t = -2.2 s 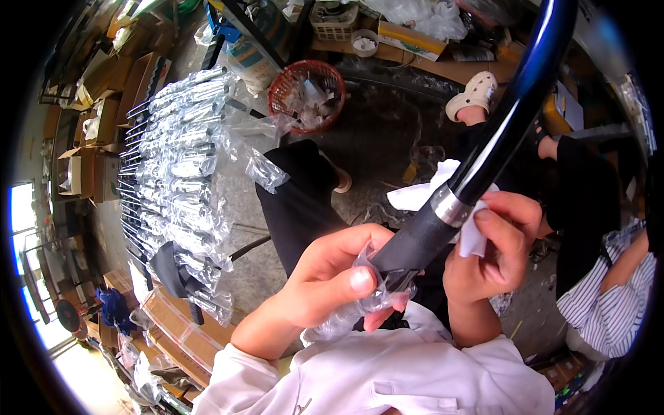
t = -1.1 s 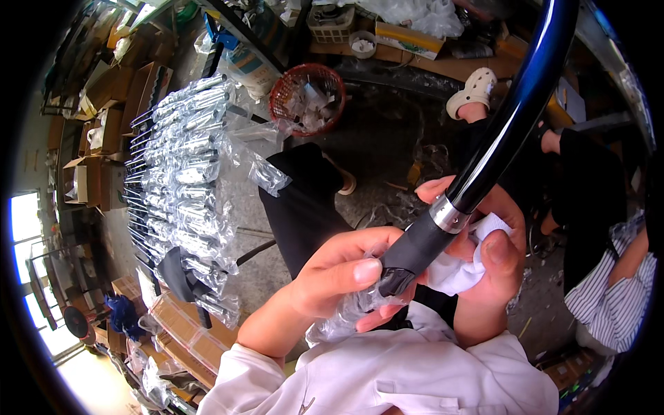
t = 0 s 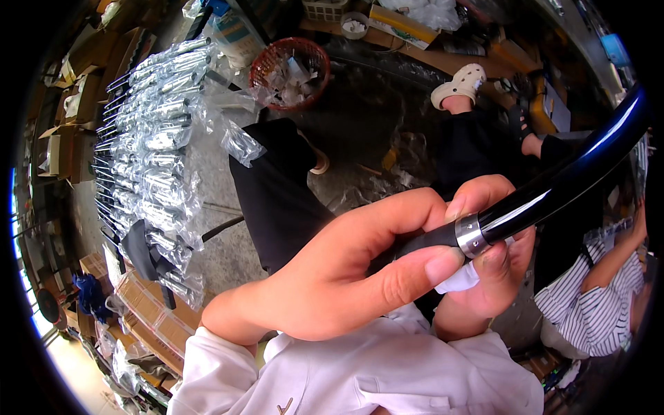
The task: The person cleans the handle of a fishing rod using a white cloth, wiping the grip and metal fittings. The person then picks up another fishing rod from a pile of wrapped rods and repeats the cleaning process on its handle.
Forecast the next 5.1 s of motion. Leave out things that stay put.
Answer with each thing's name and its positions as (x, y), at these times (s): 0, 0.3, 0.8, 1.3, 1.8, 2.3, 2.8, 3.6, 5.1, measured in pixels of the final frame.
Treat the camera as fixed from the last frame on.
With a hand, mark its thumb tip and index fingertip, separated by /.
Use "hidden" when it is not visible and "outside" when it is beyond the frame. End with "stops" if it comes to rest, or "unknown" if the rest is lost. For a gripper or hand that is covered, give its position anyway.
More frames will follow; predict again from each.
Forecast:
blue-black fishing rod with wrapped handle: (470, 236) (471, 238) (469, 239) (471, 241) (464, 244) (457, 245) (457, 244) (453, 238) (419, 169)
white cloth: (462, 276) (461, 280) (459, 280) (463, 280) (458, 280) (454, 279) (456, 275) (447, 274) (461, 220)
left hand: (459, 267)/(458, 243) (458, 272)/(459, 246) (456, 269)/(458, 246) (467, 271)/(452, 252) (461, 273)/(449, 258) (452, 276)/(449, 252) (442, 278)/(444, 247) (446, 262)/(446, 243) (438, 221)/(397, 170)
right hand: (505, 254)/(450, 203) (503, 253)/(448, 205) (497, 254)/(447, 207) (492, 256)/(451, 206) (485, 257)/(451, 205) (480, 257)/(446, 206) (476, 256)/(446, 204) (474, 250)/(438, 208) (460, 266)/(479, 225)

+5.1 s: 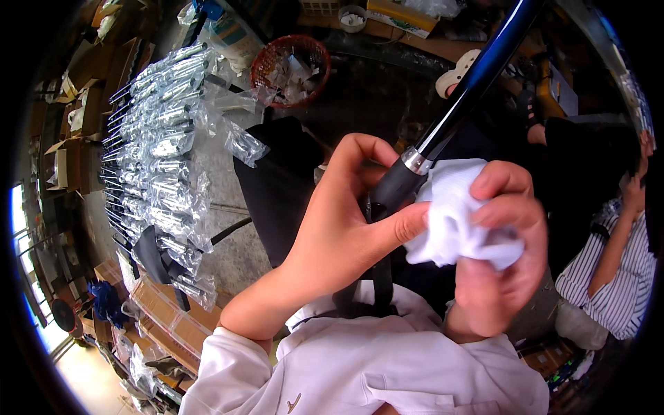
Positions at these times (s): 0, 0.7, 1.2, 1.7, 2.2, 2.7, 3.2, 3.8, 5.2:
blue-black fishing rod with wrapped handle: (416, 162) (425, 169) (439, 182) (434, 173) (460, 199) (456, 198) (420, 176) (392, 161) (439, 186)
white cloth: (460, 216) (456, 206) (472, 205) (473, 165) (439, 171) (462, 174) (459, 210) (445, 226) (425, 186)
left hand: (438, 216)/(394, 165) (424, 239)/(384, 168) (418, 254)/(388, 191) (416, 254)/(395, 195) (423, 272)/(410, 211) (428, 274)/(404, 201) (427, 240)/(385, 160) (417, 232)/(379, 152) (420, 253)/(389, 202)
right hand: (459, 264)/(479, 220) (447, 211)/(488, 199) (435, 220)/(451, 221) (443, 191)/(446, 171) (451, 185)/(471, 182) (463, 212)/(490, 194) (496, 222)/(501, 198) (512, 210)/(455, 167) (427, 241)/(442, 221)

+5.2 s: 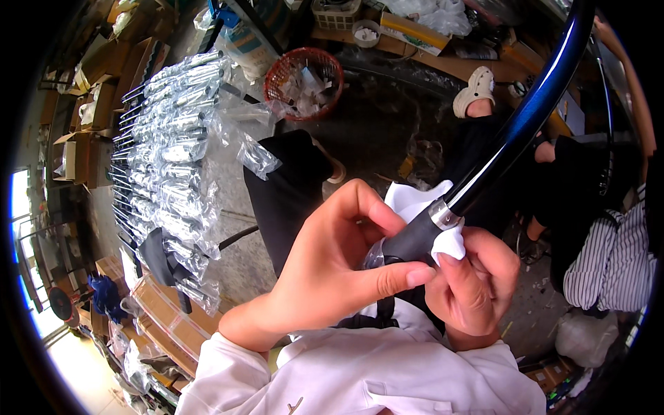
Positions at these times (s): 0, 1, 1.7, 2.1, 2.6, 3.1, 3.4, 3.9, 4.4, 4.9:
blue-black fishing rod with wrapped handle: (444, 214) (449, 216) (444, 215) (436, 213) (425, 199) (285, 121) (281, 86) (230, 93) (135, 269) (160, 338)
white cloth: (431, 213) (430, 215) (419, 201) (430, 189) (436, 258) (502, 4) outside outside stops
left hand: (423, 275)/(397, 226) (410, 291)/(409, 241) (383, 295)/(407, 232) (359, 296)/(390, 259) (383, 276)/(382, 233) (280, 190)/(288, 171) (281, 142)/(279, 140) (228, 174)/(231, 151) (157, 308)/(155, 292) (171, 361)/(178, 342)
right hand: (430, 263)/(444, 246) (439, 254)/(451, 246) (458, 206)/(462, 194) (468, 196)/(472, 183) (419, 239)/(405, 186) outside outside outside (180, 259)/(160, 253) (159, 262)/(160, 260)

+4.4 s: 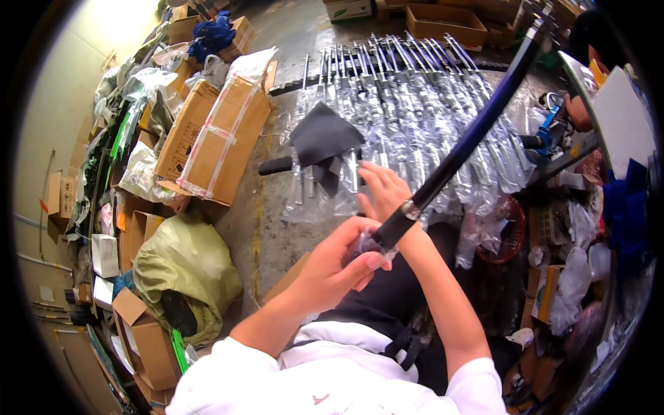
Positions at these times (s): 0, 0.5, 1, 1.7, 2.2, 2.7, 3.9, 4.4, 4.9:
blue-black fishing rod with wrapped handle: (411, 211) (278, 206) (371, 210) (492, 351) (489, 360) (484, 375) (477, 382) (490, 375) (490, 377)
dark grey fabric sheet: (324, 140) (322, 147) (450, 242) (501, 324) (508, 347) (490, 355) (478, 347) (501, 365) (487, 358)
left hand: (380, 255)/(384, 236) (267, 243)/(285, 232) (346, 261)/(365, 244) (455, 372)/(466, 340) (455, 377)/(456, 361) (461, 371)/(436, 392) (441, 395)/(454, 368) (445, 385)/(457, 361) (459, 392)/(471, 368)
right hand: (366, 197)/(368, 172) (327, 142)/(328, 141) (521, 245)/(498, 219) (508, 357)/(504, 332) (543, 380)/(547, 336) (519, 377)/(493, 345) (522, 378)/(504, 351) (522, 395)/(504, 357) (513, 372)/(509, 338)

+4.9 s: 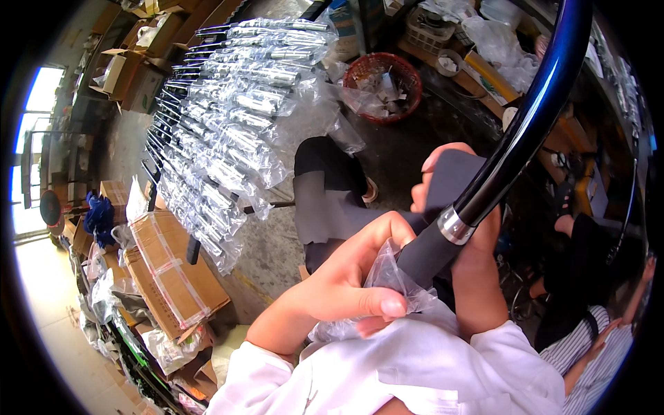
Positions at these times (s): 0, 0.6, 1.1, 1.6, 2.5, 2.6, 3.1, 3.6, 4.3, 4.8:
blue-black fishing rod with wrapped handle: (454, 226) (486, 190) (492, 226) (489, 227) (463, 237) (455, 235) (439, 222) (451, 187) (504, 159) (133, 133)
dark grey fabric sheet: (415, 213) (412, 217) (409, 234) (417, 207) (412, 221) (406, 222) (399, 217) (388, 209) (333, 233) (338, 212)
left hand: (399, 298)/(427, 237) (411, 286)/(412, 251) (402, 296)/(420, 282) (415, 308)/(409, 262) (372, 300)/(412, 307) (366, 292)/(403, 311) (353, 273)/(378, 320) (402, 286)/(400, 258) (387, 308)/(364, 242) (209, 192)/(203, 190)
right hand: (481, 187)/(434, 157) (501, 220)/(453, 186) (494, 209)/(447, 185) (519, 154)/(490, 154) (513, 165)/(471, 177) (504, 155)/(476, 173) (510, 156)/(477, 151) (499, 184)/(442, 167) (455, 236)/(424, 171) (427, 135)/(403, 124)

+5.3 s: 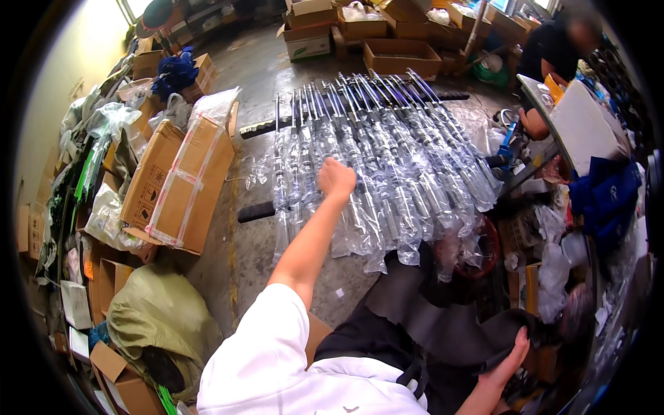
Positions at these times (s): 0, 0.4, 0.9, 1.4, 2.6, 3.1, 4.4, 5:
dark grey fabric sheet: (451, 327) (465, 310) (512, 335) (432, 302) (416, 309) stops
blue-black fishing rod with wrapped handle: (587, 382) (587, 382) (587, 382) (587, 382) hidden (542, 403) (532, 377) (526, 328)
left hand: (347, 168)/(332, 165) (431, 283)/(449, 239) (474, 317)/(478, 297) (405, 319)/(424, 296) (542, 349)/(565, 333) (562, 366)/(583, 386) (503, 390)/(495, 392) (498, 353)/(495, 346)
right hand: (528, 329)/(519, 320) (492, 319)/(496, 308) (549, 339)/(547, 329) (487, 342)/(499, 340) unknown

